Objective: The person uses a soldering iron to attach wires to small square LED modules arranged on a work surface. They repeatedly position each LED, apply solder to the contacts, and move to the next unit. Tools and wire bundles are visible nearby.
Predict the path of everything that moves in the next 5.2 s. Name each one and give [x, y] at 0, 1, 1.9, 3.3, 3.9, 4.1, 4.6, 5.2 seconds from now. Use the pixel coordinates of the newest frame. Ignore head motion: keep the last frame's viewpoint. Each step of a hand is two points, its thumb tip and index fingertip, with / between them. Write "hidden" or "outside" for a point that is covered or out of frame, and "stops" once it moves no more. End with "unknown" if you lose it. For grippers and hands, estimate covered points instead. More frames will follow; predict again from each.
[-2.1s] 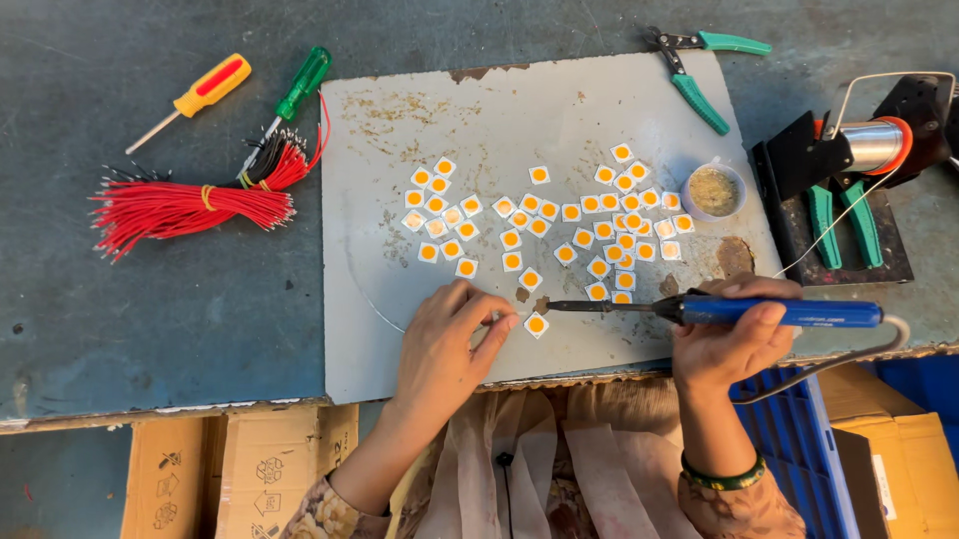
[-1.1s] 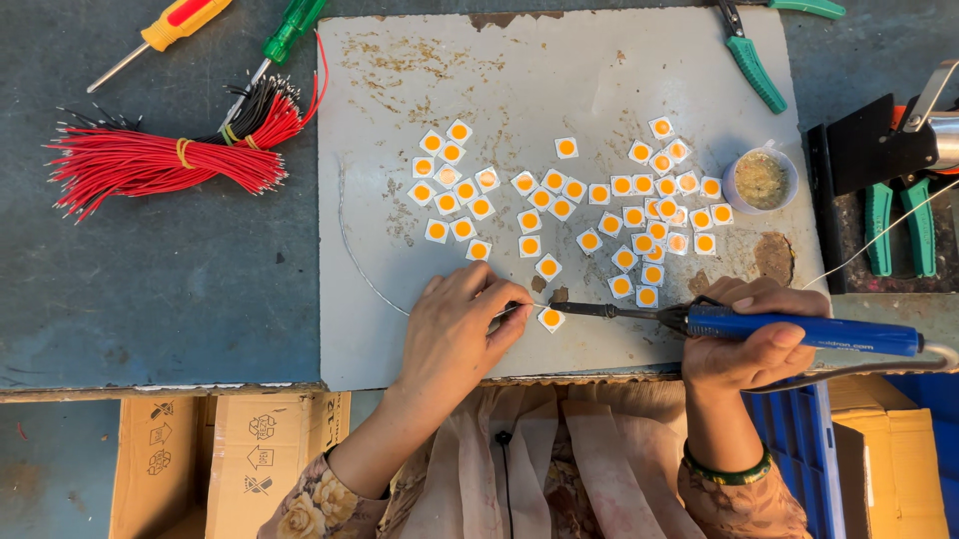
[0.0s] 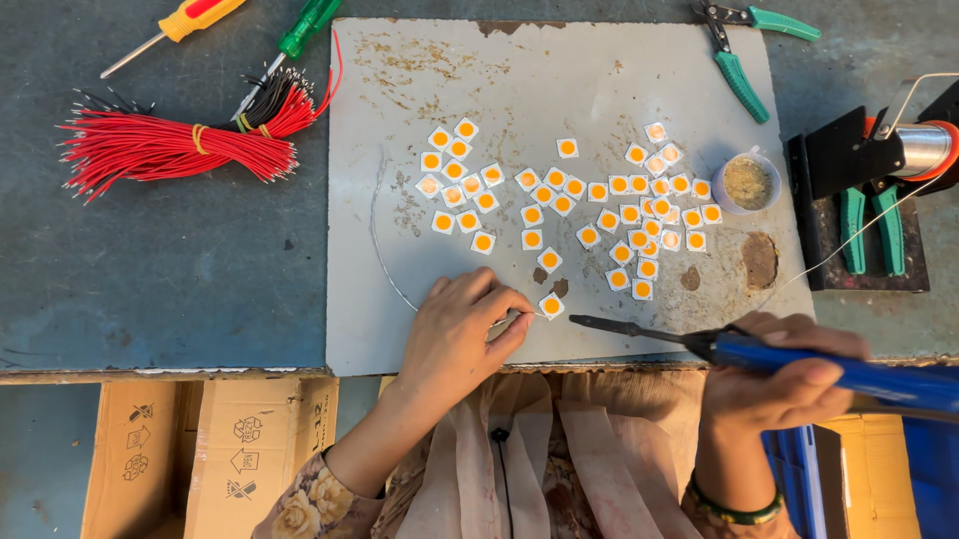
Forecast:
blue soldering iron: [772, 356] [719, 366] [756, 290] [773, 261] [729, 303] [723, 302] [724, 314] [742, 228]
length of silver solder wire: [406, 299] [404, 299] [400, 268] [401, 262] [409, 271] [408, 271] [407, 274] [393, 232]
left hand: [529, 318]/[521, 312] [525, 317]/[518, 312] [524, 257]/[513, 251] [526, 258]/[520, 252] [528, 272]/[520, 270] [529, 274]/[519, 273] [526, 273]/[520, 269] [514, 224]/[504, 218]
right hand: [835, 358]/[792, 345] [732, 383]/[734, 341] [800, 297]/[766, 272] [794, 265]/[774, 236] [746, 317]/[744, 278] [735, 314]/[738, 277] [733, 325]/[738, 286] [770, 228]/[750, 212]

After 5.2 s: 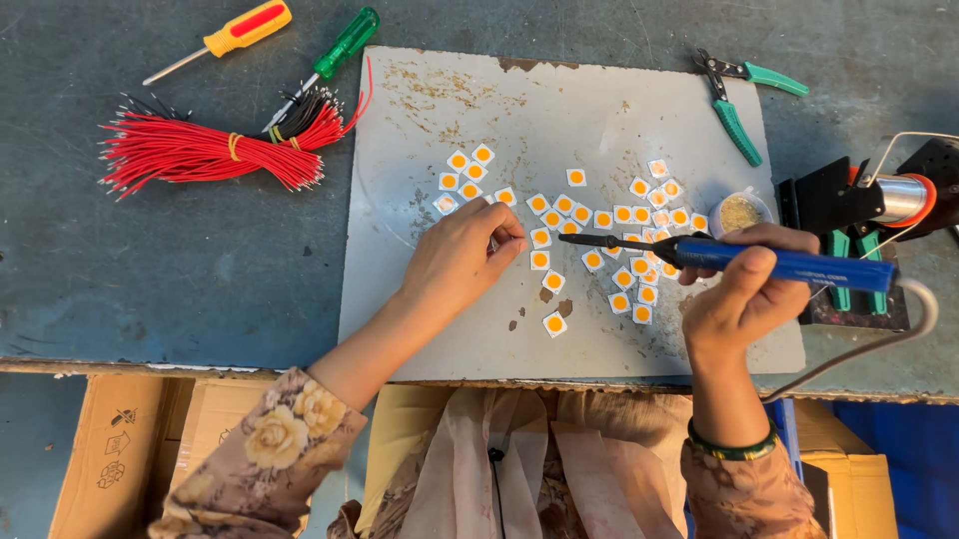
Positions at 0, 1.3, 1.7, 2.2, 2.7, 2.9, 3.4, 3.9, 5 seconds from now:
blue soldering iron: [734, 259] [696, 217] [684, 212] [704, 181] [690, 244] [680, 241] [665, 236] [662, 235] [671, 238]
length of silver solder wire: [409, 246] [413, 188] [413, 188] [404, 190] [397, 198] [396, 200] [395, 200] [395, 201] [383, 191]
left hand: [523, 244]/[514, 238] [525, 208]/[516, 202] [524, 211]/[515, 201] [504, 203]/[507, 191] [499, 231]/[497, 226] [498, 227]/[494, 222] [494, 225]/[492, 219] [493, 225]/[491, 221] [489, 199]/[489, 189]
right hand: [759, 260]/[741, 246] [712, 210]/[701, 211] [690, 200]/[686, 203] [717, 159]/[711, 170] [701, 238]/[696, 234] [694, 237]/[692, 232] [671, 232]/[674, 227] [667, 229]/[672, 227] [681, 234]/[683, 226]

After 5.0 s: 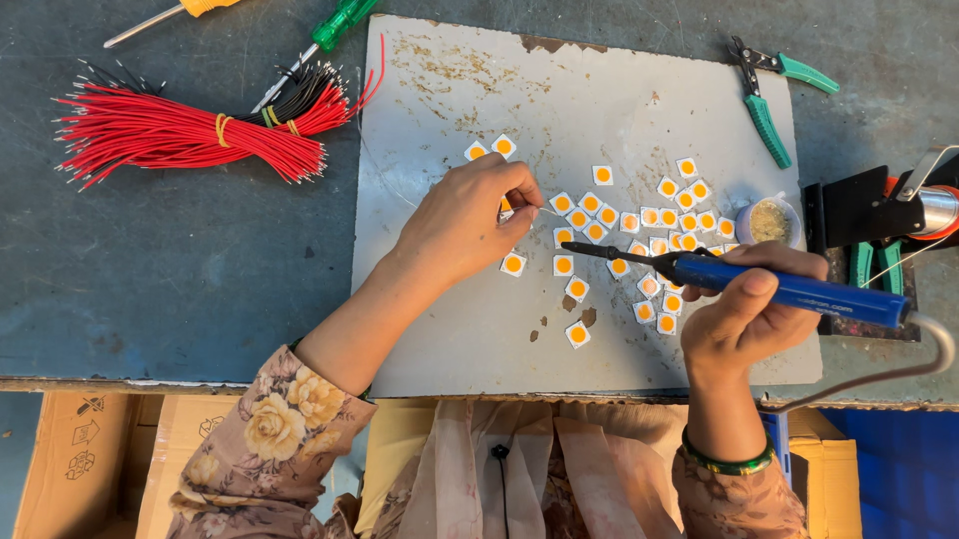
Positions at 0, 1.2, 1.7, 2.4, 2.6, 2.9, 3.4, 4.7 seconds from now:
blue soldering iron: [737, 279] [775, 260] [745, 257] [806, 271] [846, 315] [908, 375] [932, 412] [906, 420]
length of silver solder wire: [411, 204] [426, 200] [429, 197] [416, 199] [415, 210] [433, 230] [487, 279] [464, 285]
square LED module: [563, 265] [563, 265] [563, 265] [563, 265] [563, 265] [563, 265] [613, 288] [622, 291]
square LED module: [563, 237] [563, 237] [563, 237] [563, 237] [563, 237] [563, 237] hidden [584, 300]
left hand: [528, 215]/[528, 205] [545, 220]/[539, 213] [547, 219]/[540, 214] [531, 212]/[525, 204] [538, 232]/[530, 216] [554, 275]/[556, 249] [614, 319]/[613, 289] [586, 316]/[576, 297]
right hand: [759, 282]/[743, 261] [813, 253]/[777, 248] [768, 251]/[744, 243] [901, 278]/[849, 263] [950, 341]/[887, 314] outside/[942, 381] outside/[957, 418] outside/[934, 420]

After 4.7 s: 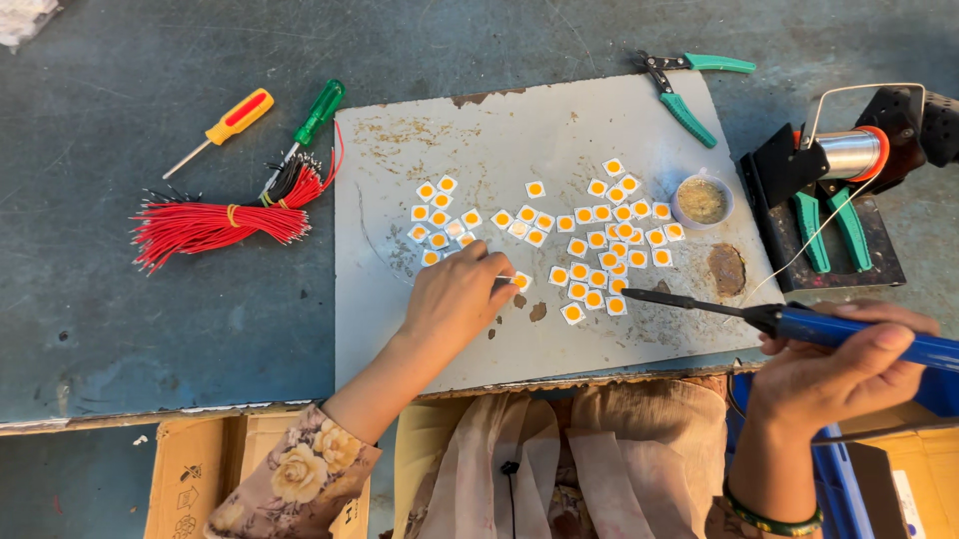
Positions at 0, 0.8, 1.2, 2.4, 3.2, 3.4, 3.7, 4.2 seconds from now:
blue soldering iron: [809, 325] [789, 315] [776, 312] [651, 287] [643, 292] [644, 291] [635, 290] [652, 277]
length of silver solder wire: [402, 280] [420, 280] [406, 298] [381, 294] [379, 301] [379, 303] [379, 302] [371, 303]
square LED module: [520, 281] [529, 292] [513, 314] [510, 304] stops
left hand: [514, 291]/[505, 277] [528, 309]/[517, 282] [512, 329]/[498, 304] [483, 297]/[472, 287] [485, 298]/[474, 289] [484, 297]/[474, 289] [484, 298]/[472, 288] [475, 293]/[464, 288]
right hand: [893, 339]/[847, 322] [866, 320]/[822, 310] [854, 313]/[810, 305] [664, 285]/[667, 274] [651, 292]/[661, 273] [649, 291]/[661, 273] [636, 286]/[650, 269] [660, 275]/[676, 252]

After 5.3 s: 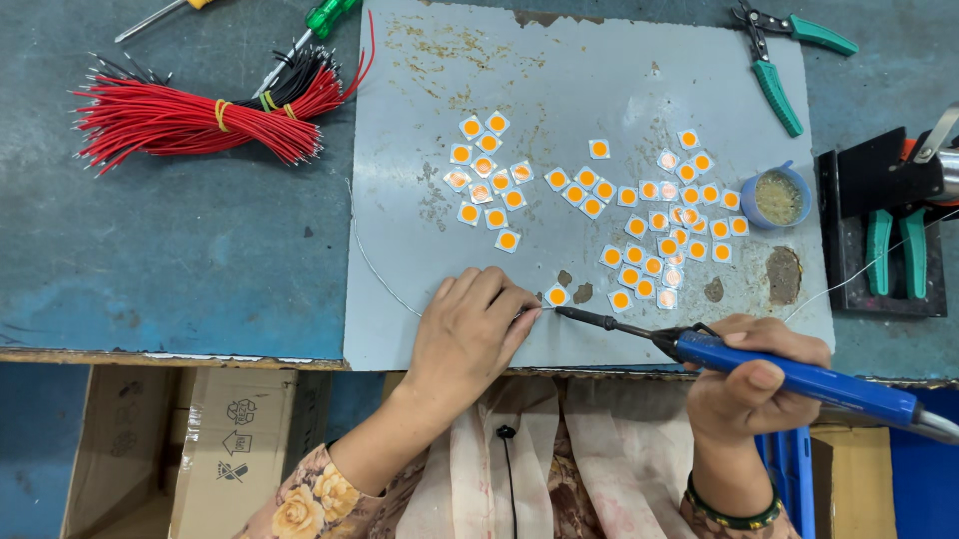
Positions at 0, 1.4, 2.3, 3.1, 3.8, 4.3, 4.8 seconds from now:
blue soldering iron: [742, 361] [907, 427] [912, 436] [890, 409] [853, 387] [845, 363] [851, 365]
length of silver solder wire: [405, 305] [471, 300] [454, 217] [439, 191] [435, 204] [424, 202] [413, 287]
square LED module: [556, 295] [593, 296] [636, 281] stops
left hand: [533, 318]/[528, 308] [604, 312]/[600, 288] [577, 217]/[567, 203] [538, 249]/[540, 240] [530, 287]/[538, 236] [523, 269]/[518, 255] [509, 309]/[506, 294]
right hand: [761, 377]/[755, 338] outside/[938, 438] outside/[941, 443] outside/[925, 410] [952, 432]/[882, 392] [947, 390]/[880, 366] [957, 400]/[882, 371]

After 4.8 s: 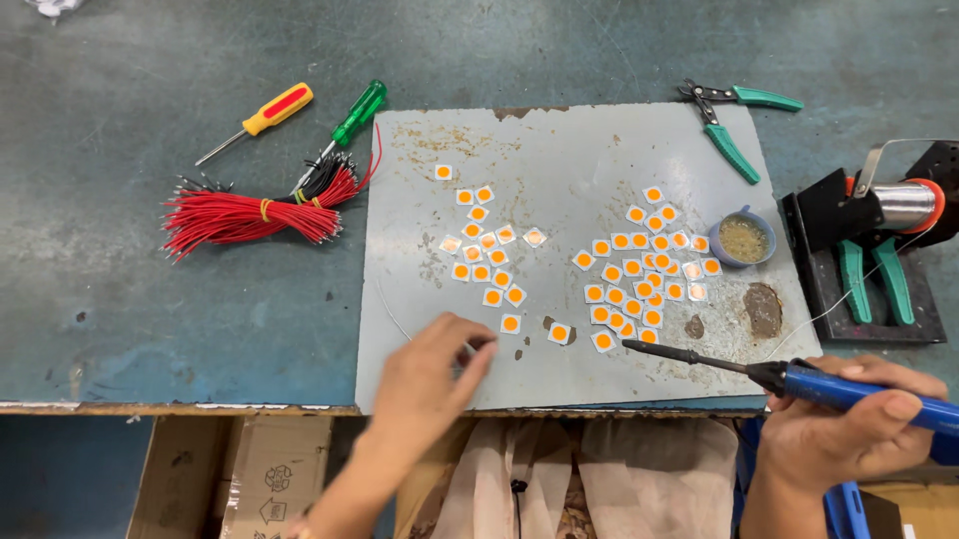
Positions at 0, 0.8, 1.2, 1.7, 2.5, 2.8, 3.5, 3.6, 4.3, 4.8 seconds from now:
blue soldering iron: [812, 385] [794, 397] [786, 391] [758, 391] [688, 366] [682, 364] [659, 363] [654, 362] [700, 409] [690, 413]
length of silver solder wire: [403, 332] [413, 320] [436, 325] [428, 315] [393, 321] [392, 321] [391, 322] [389, 322] [392, 348] [392, 350]
square LED module: [511, 323] [518, 332] [522, 334] [524, 358] stops
left hand: [487, 348]/[484, 335] [502, 347]/[501, 333] [514, 360]/[514, 346] [491, 366]/[490, 356] [476, 354]/[475, 344] unknown
right hand: [901, 408]/[851, 391] [883, 415]/[842, 397] [875, 412]/[840, 391] [838, 404]/[803, 388] [711, 373]/[704, 351] [703, 374]/[703, 349] [657, 369]/[673, 333] [650, 373]/[667, 335] [718, 423]/[723, 385] [700, 428]/[709, 389]

